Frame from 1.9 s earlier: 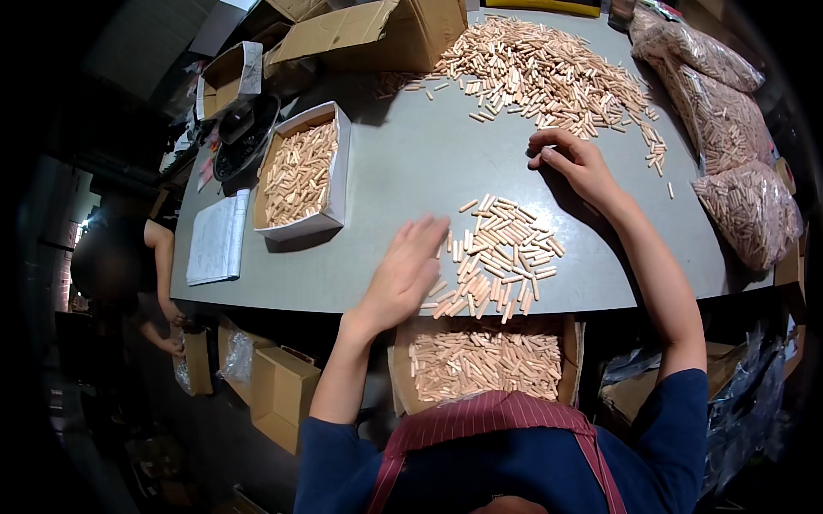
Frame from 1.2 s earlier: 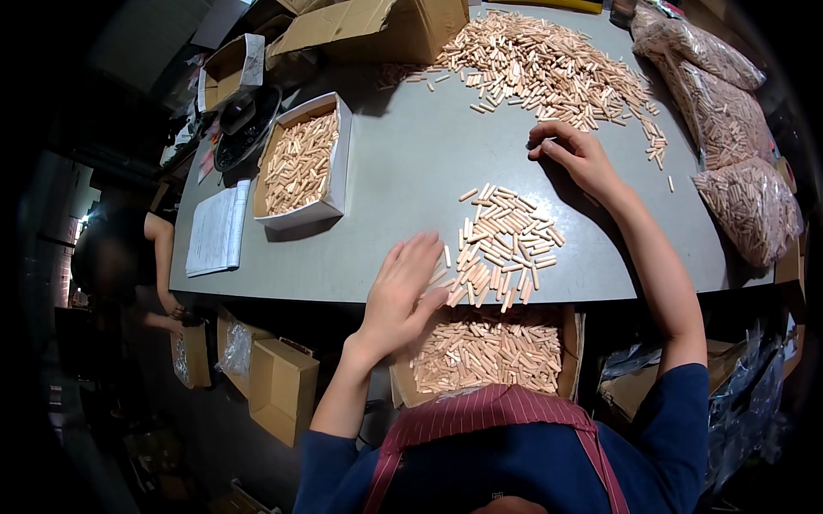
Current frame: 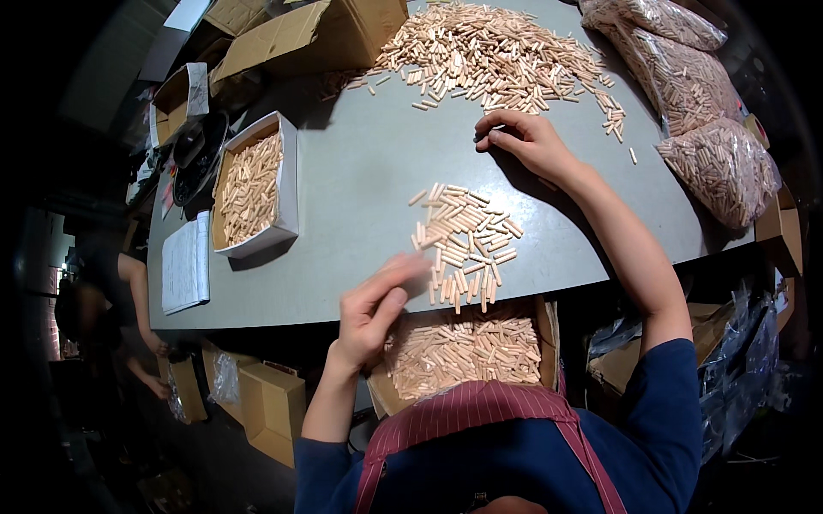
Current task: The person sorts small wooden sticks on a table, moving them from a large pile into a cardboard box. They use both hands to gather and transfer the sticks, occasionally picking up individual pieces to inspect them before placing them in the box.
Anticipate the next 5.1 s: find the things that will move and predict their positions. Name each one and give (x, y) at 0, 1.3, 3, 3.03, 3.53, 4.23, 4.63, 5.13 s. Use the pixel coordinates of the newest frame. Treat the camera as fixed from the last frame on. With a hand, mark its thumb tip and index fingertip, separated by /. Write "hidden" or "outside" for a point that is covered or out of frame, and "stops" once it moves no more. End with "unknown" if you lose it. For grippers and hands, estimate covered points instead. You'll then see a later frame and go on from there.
small batch of wooden sticks: (465, 244) (467, 227) (480, 240) (480, 240) (490, 247) hidden hidden hidden
left hand: (402, 293)/(421, 269) (436, 210)/(439, 168) (382, 251)/(406, 229) (389, 242)/(411, 219) (520, 234)/(542, 215) (352, 250)/(382, 241) (397, 239)/(370, 194) (411, 193)/(360, 152)
right hand: (491, 136)/(479, 131) (488, 133)/(478, 129) (488, 132)/(479, 132) (488, 132)/(479, 132) (487, 130)/(478, 131) (488, 129)/(479, 131) (497, 122)/(490, 104) (498, 99)/(526, 53)

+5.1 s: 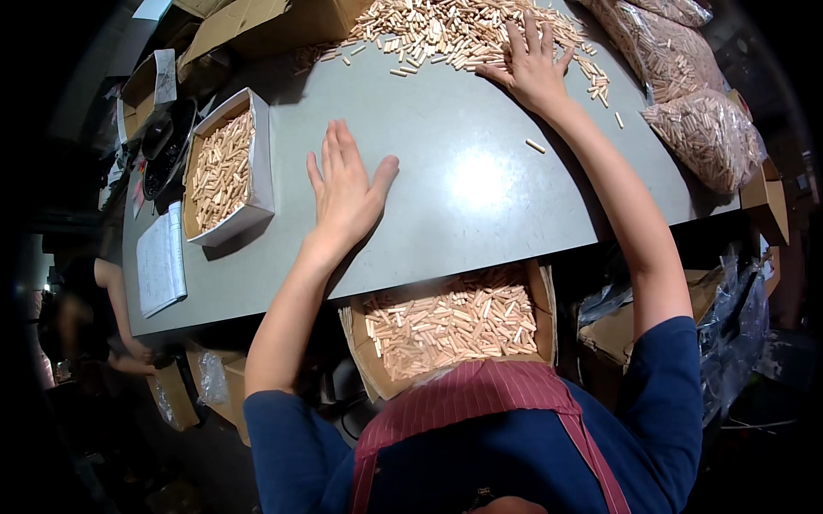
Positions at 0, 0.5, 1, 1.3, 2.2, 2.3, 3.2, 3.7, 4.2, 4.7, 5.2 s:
batch of wooden sticks: (521, 45) (477, 48) (445, 90) (425, 139) (430, 148) (429, 147) (439, 157) (442, 154) (437, 156) (430, 152) (430, 154)
left hand: (393, 162)/(337, 124) (378, 150)/(341, 121) (389, 163)/(357, 123) (414, 184)/(382, 123) (422, 196)/(391, 132) (420, 194)/(387, 130) (428, 249)/(391, 173) (487, 222)/(478, 142) (451, 258)/(449, 189) (351, 401)/(370, 345) outside
right hand: (479, 68)/(507, 21) (461, 58)/(458, 29) (447, 125)/(430, 88) (424, 185)/(404, 143) (437, 214)/(406, 142) (439, 203)/(413, 131) (474, 77)/(480, 55) (472, 76)/(482, 52) (467, 85)/(470, 74) (474, 93)/(472, 81) (472, 139)/(465, 133)

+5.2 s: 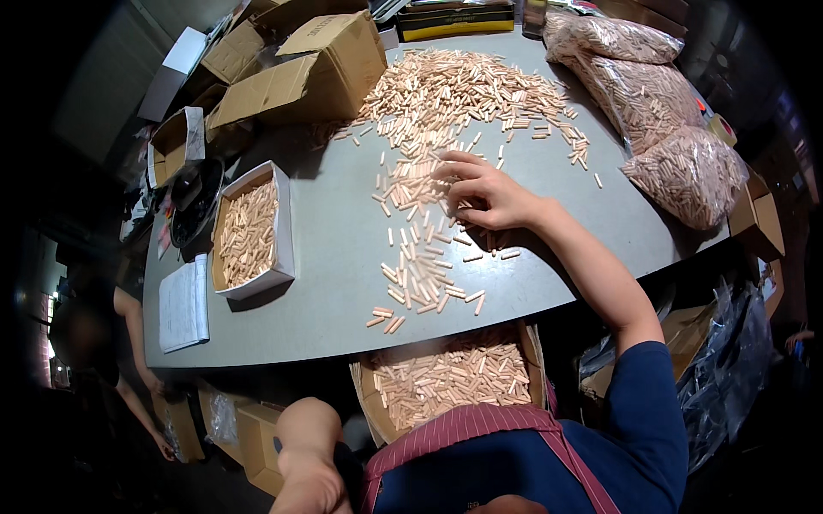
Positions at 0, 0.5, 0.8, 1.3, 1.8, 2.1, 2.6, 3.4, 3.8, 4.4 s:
batch of wooden sticks: (427, 229) (422, 227) (423, 228) (431, 211) (433, 221) stops
left hand: outside outside outside (434, 224)/(426, 222) (423, 223)/(422, 215) (453, 245)/(457, 235) (241, 217)/(244, 212) (380, 304)/(380, 293) (396, 296)/(397, 289) (314, 283)/(308, 252)
right hand: (463, 214)/(456, 208) (457, 221)/(454, 217) (452, 229)/(448, 224) (459, 183)/(458, 173) (470, 174)/(462, 162) (478, 167)/(468, 160) (476, 161)/(466, 137) (482, 160)/(472, 148) (484, 160)/(473, 152) (486, 158)/(474, 145)

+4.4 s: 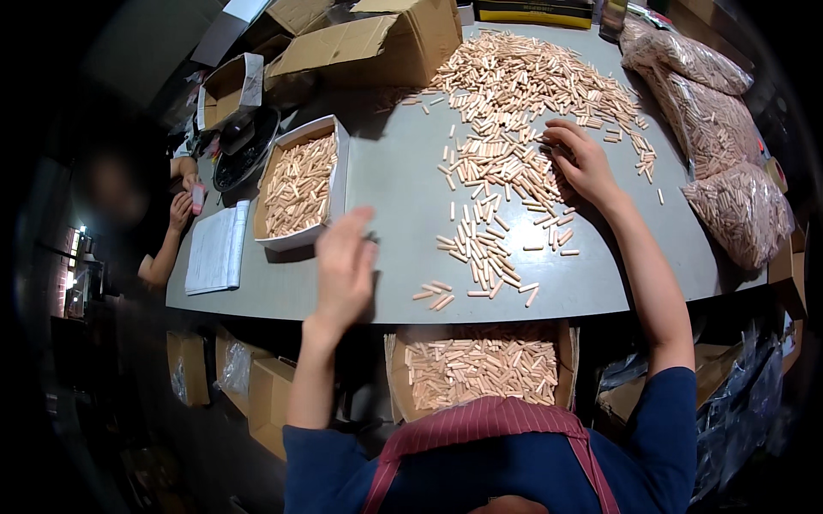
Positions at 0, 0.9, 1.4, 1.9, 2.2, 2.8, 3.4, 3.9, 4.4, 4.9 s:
batch of wooden sticks: (495, 209) (500, 215) (511, 222) (511, 222) (510, 215) (507, 187) (513, 178) (505, 186) (504, 203) (494, 236)
left hand: (365, 244)/(364, 211) (477, 275)/(474, 213) (420, 281)/(429, 233) (439, 256)/(454, 227) (500, 277)/(509, 230) (455, 339)/(478, 300) (563, 276)/(587, 230) (520, 351)/(552, 308) (492, 225)/(479, 172) (476, 295)/(449, 230)
right hand: (557, 151)/(547, 135) (553, 146)/(548, 130) (548, 147)/(544, 130) (550, 145)/(546, 130) (548, 146)/(544, 132) (546, 149)/(539, 138) (559, 129)/(558, 113) (548, 140)/(542, 130) (497, 204)/(495, 159) (491, 207)/(480, 171)

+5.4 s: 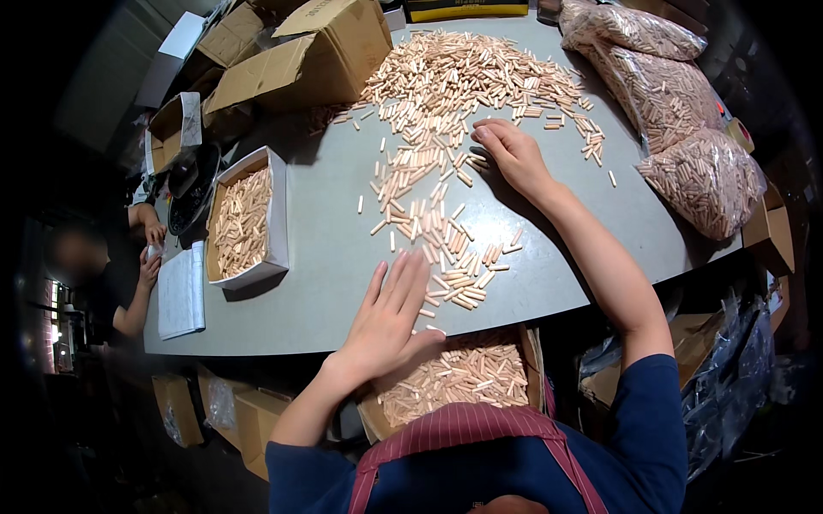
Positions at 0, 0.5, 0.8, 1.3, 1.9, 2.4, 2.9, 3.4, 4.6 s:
single wooden stick: hidden hidden hidden hidden hidden hidden (363, 257) (372, 273) hidden
left hand: (440, 333)/(423, 263) (438, 267)/(442, 246) (443, 255)/(445, 249) (283, 203)/(279, 195) (488, 257)/(495, 244) (468, 250)/(468, 243) (354, 262)/(349, 261) (361, 287)/(365, 284) (464, 337)/(479, 285)
right hand: (482, 132)/(477, 130) (481, 143)/(478, 139) (481, 148)/(476, 145) (482, 144)/(478, 124) (483, 150)/(475, 141) stops

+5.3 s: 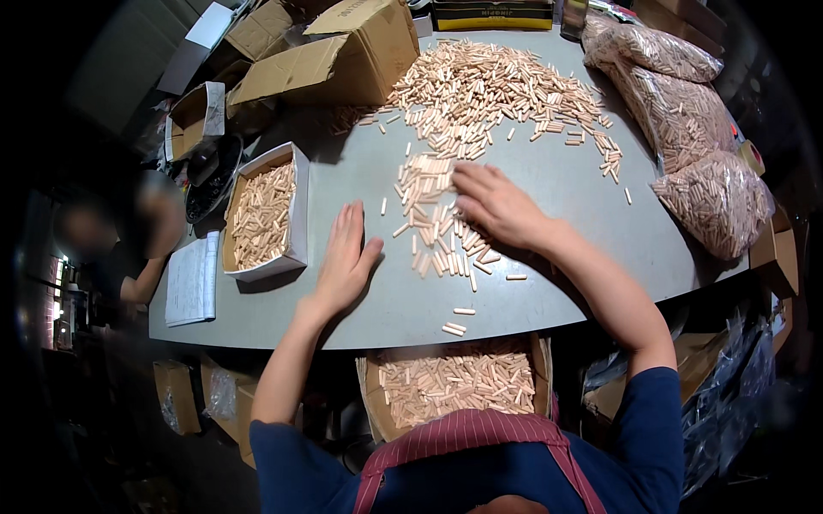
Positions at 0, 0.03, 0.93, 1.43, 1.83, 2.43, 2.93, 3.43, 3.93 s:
batch of wooden sticks: (444, 225) (440, 224) (460, 256) (470, 261) (458, 278) (459, 280) (459, 280) (466, 286) (476, 277)
left hand: (376, 241)/(358, 205) (379, 234)/(361, 199) (445, 301)/(436, 238) (475, 319)/(487, 256) (433, 306)/(429, 247) (459, 283)/(464, 277) (295, 243)/(286, 213) (422, 378)/(432, 323) (474, 336)/(483, 274)
right hand: (461, 207)/(458, 189) (456, 217)/(451, 194) (504, 143)/(488, 150) (495, 154)/(486, 152) (483, 165)/(478, 161) (477, 191)/(473, 171) (483, 178)/(484, 152) (488, 172)/(488, 157) (493, 158)/(491, 151)

